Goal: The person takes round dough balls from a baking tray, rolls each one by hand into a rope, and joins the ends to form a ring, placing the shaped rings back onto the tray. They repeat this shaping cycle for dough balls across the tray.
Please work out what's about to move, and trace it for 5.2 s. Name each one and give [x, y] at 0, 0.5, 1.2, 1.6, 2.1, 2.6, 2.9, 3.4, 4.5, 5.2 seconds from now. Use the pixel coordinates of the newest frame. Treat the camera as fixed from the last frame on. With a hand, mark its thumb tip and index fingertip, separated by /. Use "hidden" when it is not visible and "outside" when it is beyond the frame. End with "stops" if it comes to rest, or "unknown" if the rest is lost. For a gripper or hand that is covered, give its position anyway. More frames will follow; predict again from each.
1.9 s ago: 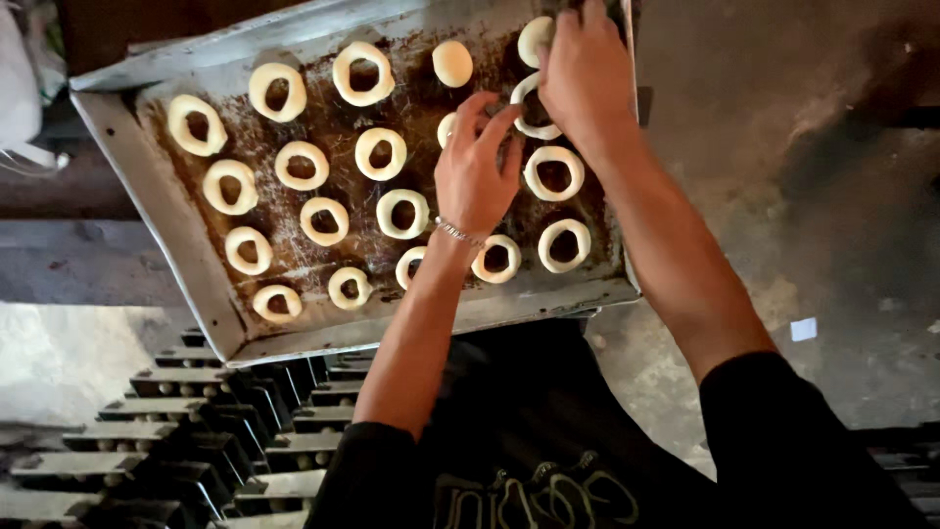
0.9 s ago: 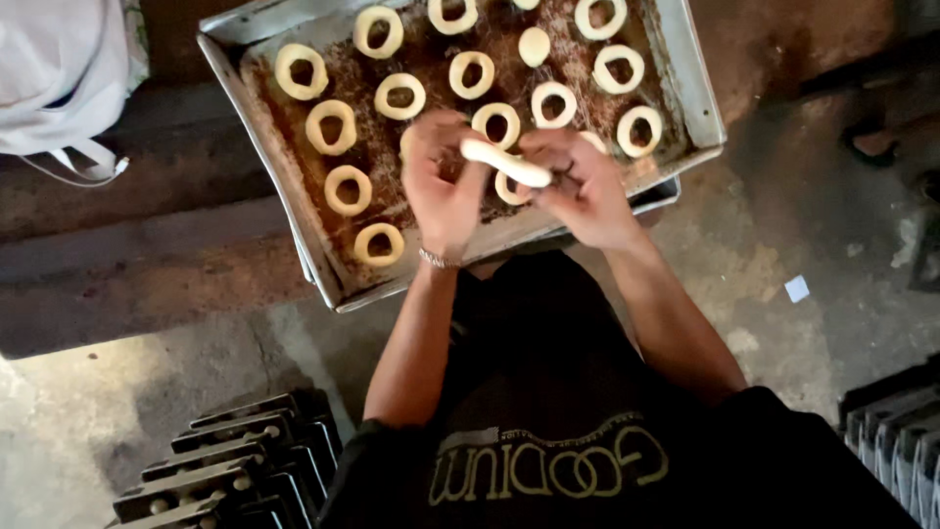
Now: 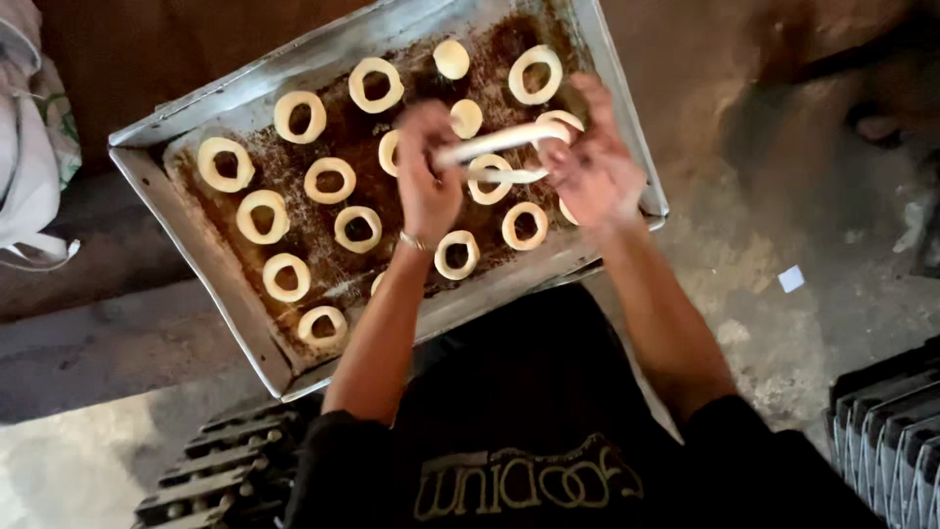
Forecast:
pale dough piece: [502, 151] [509, 17] [503, 9] stops
pale dough piece: [451, 59] [448, 67] [445, 78] [421, 223] [365, 299] [379, 278] [435, 200] [447, 66] [428, 54] [428, 54]
pale dough piece: [464, 118] [464, 118] [464, 118] [464, 118] [464, 118] [464, 118] [464, 118] [464, 118] [399, 240] [312, 278]
left hand: [441, 156]/[446, 119] [481, 55]/[492, 21] [426, 137]/[419, 113] [428, 220]/[421, 191] [354, 253]/[308, 230] [339, 251]/[307, 218] [393, 199]/[385, 152] [425, 89]/[428, 62] [393, 246]/[381, 214] [298, 260]/[266, 259]
right hand: [570, 155]/[564, 96] [536, 39]/[523, 14] [448, 102]/[453, 73] [443, 217]/[440, 177] [429, 282]/[416, 215] [440, 233]/[400, 194] [499, 177]/[488, 113] [485, 77]/[468, 58] [412, 241]/[393, 215] [374, 277]/[342, 240]

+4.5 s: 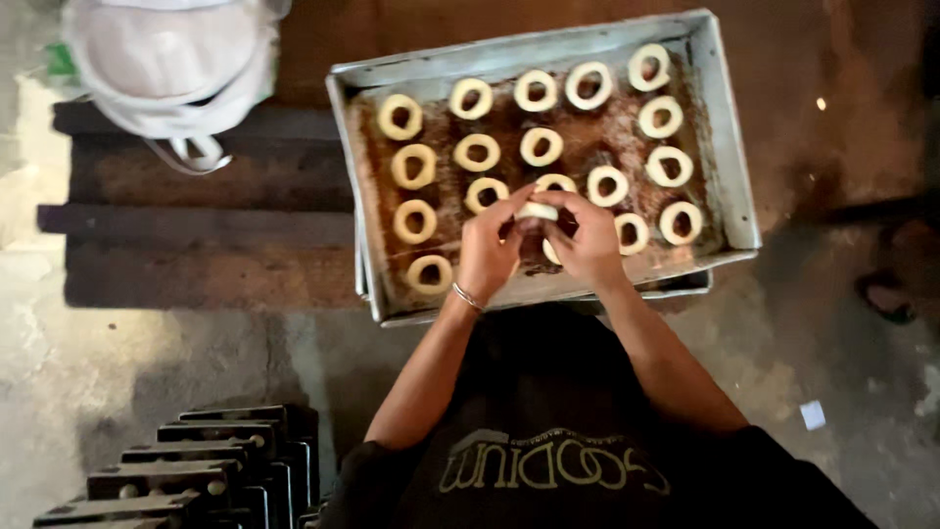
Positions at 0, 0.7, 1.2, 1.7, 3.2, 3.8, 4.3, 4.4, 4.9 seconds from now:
pale dough piece: [538, 212] [466, 217] [557, 198] [610, 158] hidden hidden hidden hidden hidden
metal baking tray: hidden hidden hidden hidden outside outside outside outside [334, 332]
pale dough piece: hidden hidden hidden hidden hidden outside outside outside [108, 422]
pale dough piece: hidden hidden hidden hidden hidden outside outside outside [155, 430]
pale dough piece: hidden hidden hidden hidden hidden outside outside outside [229, 446]
pale dough piece: hidden hidden hidden hidden hidden outside outside outside [290, 488]
pale dough piece: hidden hidden hidden hidden hidden outside outside outside [337, 421]
pale dough piece: hidden hidden hidden hidden hidden outside outside outside [290, 375]
pale dough piece: hidden hidden hidden hidden hidden outside outside outside [230, 346]
left hand: [528, 218]/[530, 186] [450, 204]/[434, 191] [527, 182]/[531, 147] [569, 174]/[576, 125] outside outside outside outside outside/[232, 522]
right hand: [542, 220]/[537, 192] [524, 226]/[500, 193] [618, 205]/[605, 168] [646, 166]/[652, 141] [332, 528]/[323, 525] [324, 408]/[318, 403] [238, 442]/[236, 440] [188, 457]/[176, 447] [547, 280]/[501, 286]

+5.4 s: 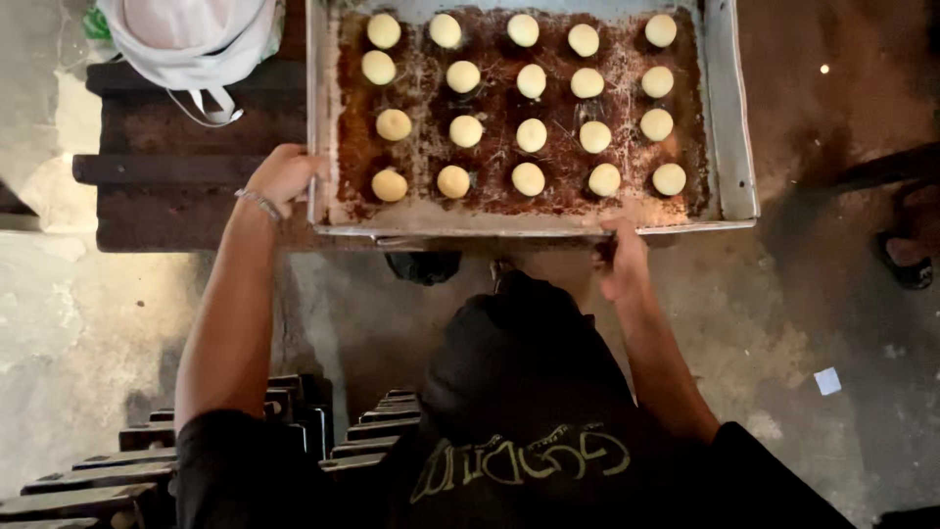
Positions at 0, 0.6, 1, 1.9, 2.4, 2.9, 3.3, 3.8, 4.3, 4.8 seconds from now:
metal baking tray: [529, 103] [547, 84] stops
pale dough piece: [383, 31] [386, 18] [386, 19] [449, 142] [470, 107] [466, 68] [447, 95] [414, 99] [398, 2] [393, 6]
pale dough piece: [392, 125] [400, 108] stops
pale dough piece: [389, 184] [405, 167] stops
pale dough piece: [452, 181] [466, 161] stops
pale dough piece: [466, 131] [467, 108] stops
pale dough piece: [463, 76] [465, 57] stops
left hand: [326, 172]/[330, 171] [315, 200]/[300, 183] [284, 205]/[268, 189] [452, 142]/[442, 125] [475, 114]/[462, 85] [440, 79]/[415, 50] [414, 108]/[401, 66] [389, 116]/[378, 60] [391, 37]/outside [397, 49]/[396, 32]
right hand: [613, 219]/[603, 228] [522, 115]/[526, 130] [404, 8]/[361, 2] [467, 150]/[457, 123] [488, 112]/[484, 67] [515, 95]/[492, 43] [510, 87]/[468, 48] [477, 91]/[446, 67] [454, 22]/outside [425, 60]/[417, 41]

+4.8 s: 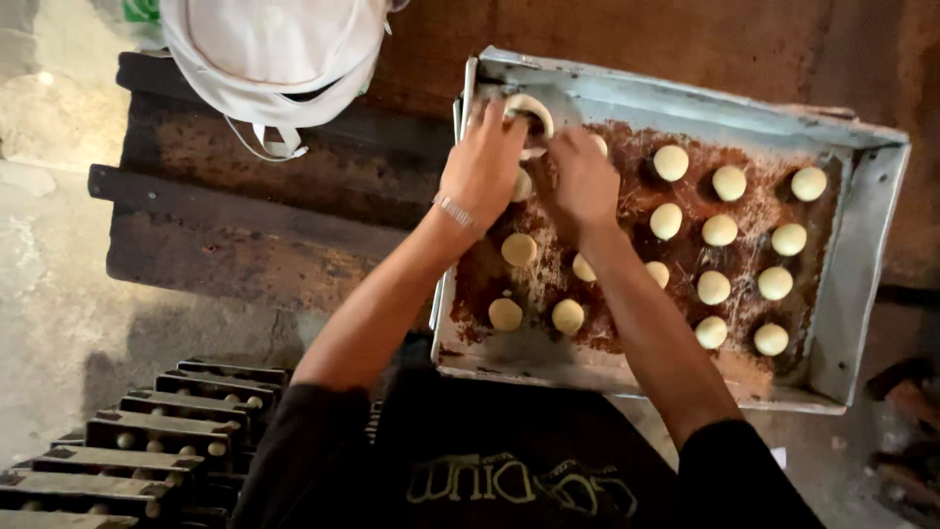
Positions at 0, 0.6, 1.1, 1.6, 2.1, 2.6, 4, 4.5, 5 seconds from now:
pale dough piece: [527, 122] [523, 147] stops
pale dough piece: [520, 185] [540, 251] [589, 281] [565, 282] [533, 284] [531, 201] [510, 209] stops
pale dough piece: [519, 250] [519, 250] [519, 250] [519, 250] [519, 250] [519, 250] [558, 325] [540, 328] [522, 264]
left hand: [509, 151]/[513, 133] [538, 262]/[540, 226] [591, 294]/[601, 266] [546, 258]/[577, 227] [504, 261]/[498, 205] [510, 207]/[509, 152] [548, 319]/[545, 287] [501, 302]/[518, 263] [497, 276]/[497, 228]
right hand: [536, 168]/[533, 147] [540, 257]/[550, 235] [593, 277]/[622, 239] [646, 310]/[623, 257] [626, 288]/[590, 224] [568, 214]/[577, 196] [571, 339]/[576, 278] [629, 341]/[593, 287] [560, 262]/[569, 244]

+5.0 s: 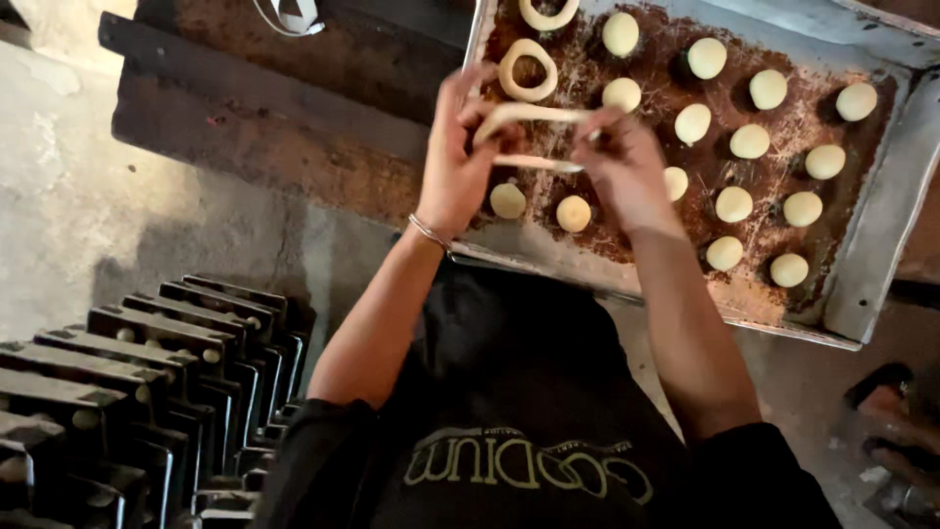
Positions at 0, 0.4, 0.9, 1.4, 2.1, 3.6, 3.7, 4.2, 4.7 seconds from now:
pale dough piece: [508, 200] [508, 200] [516, 219] [609, 197] [623, 178] [506, 210] [504, 210] [495, 208] [495, 208]
pale dough piece: [573, 213] [573, 213] [573, 213] [573, 213] [573, 213] [576, 223] [570, 239] [612, 230] [611, 212]
left hand: [507, 152]/[513, 88] [506, 155]/[505, 139] [503, 184]/[509, 159] [587, 203]/[598, 164] [558, 164]/[558, 119] [511, 229]/[513, 209] [532, 230]/[538, 206] [605, 239]/[627, 211] [578, 184]/[576, 138]
right hand: [576, 150]/[588, 129] [535, 162]/[530, 129] [519, 226]/[519, 195] [597, 205]/[611, 171] [661, 174]/[640, 157] [574, 223]/[577, 204] [572, 246]/[575, 221] [611, 238]/[640, 210] [663, 262]/[644, 198]

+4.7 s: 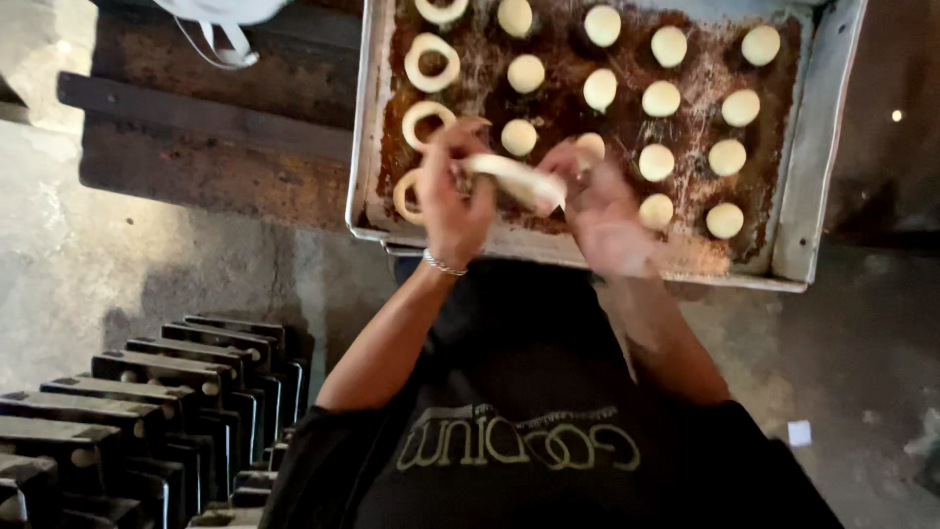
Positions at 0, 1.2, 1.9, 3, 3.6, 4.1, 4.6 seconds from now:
pale dough piece: [514, 179] [514, 207] [507, 200] stops
pale dough piece: [519, 137] [519, 137] [507, 157] [522, 181] [558, 151] [530, 139] [513, 143]
left hand: [481, 158]/[462, 112] [491, 216]/[504, 198] [501, 167]/[506, 131] [482, 164]/[499, 131] [484, 148]/[506, 100] [505, 143]/[513, 118] [502, 160]/[505, 137]
right hand: [568, 220]/[548, 164] [531, 222]/[525, 195] [512, 175]/[524, 144] [566, 195]/[569, 143] [603, 161]/[612, 103] [561, 163]/[554, 146] [532, 96]/[555, 82]

